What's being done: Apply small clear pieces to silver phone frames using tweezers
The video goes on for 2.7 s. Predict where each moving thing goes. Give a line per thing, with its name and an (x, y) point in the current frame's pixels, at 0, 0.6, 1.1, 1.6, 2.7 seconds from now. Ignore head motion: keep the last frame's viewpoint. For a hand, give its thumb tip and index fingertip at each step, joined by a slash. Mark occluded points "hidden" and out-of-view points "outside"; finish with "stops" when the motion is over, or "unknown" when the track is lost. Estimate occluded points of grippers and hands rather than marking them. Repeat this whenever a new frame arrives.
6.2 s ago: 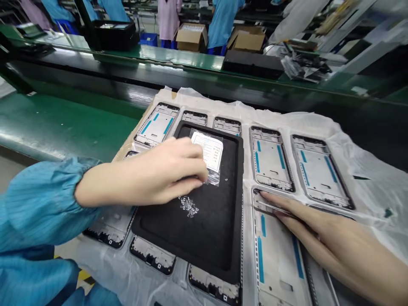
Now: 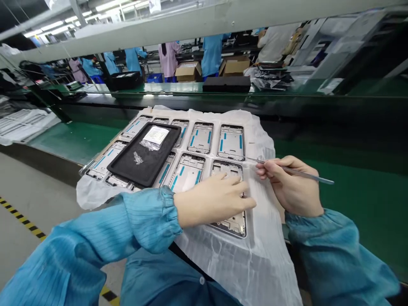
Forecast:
metal tweezers: (296, 173) (313, 185) (352, 186) (270, 167) (270, 167)
silver phone frame: (228, 199) (219, 201) (236, 197) (228, 200) (228, 200)
left hand: (240, 202)/(239, 205) (227, 215)/(236, 221) (222, 210)/(209, 208) (218, 181)/(215, 162) (216, 178)/(220, 166)
right hand: (263, 165)/(270, 168) (288, 175)/(289, 180) (314, 173)/(313, 180) (242, 164)/(244, 167) (236, 168)/(243, 166)

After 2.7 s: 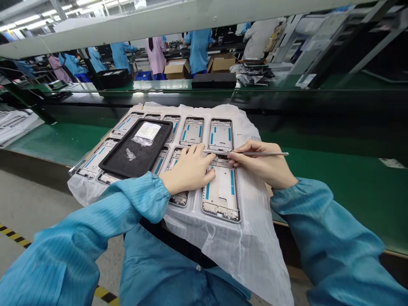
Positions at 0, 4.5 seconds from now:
metal tweezers: (256, 154) (255, 206)
silver phone frame: (221, 189) (226, 163)
large white-lined tray of phone frames: (171, 148) (163, 137)
left hand: (209, 170)/(212, 158) (107, 137)/(99, 144)
right hand: (226, 157)/(233, 156) (233, 185)/(239, 170)

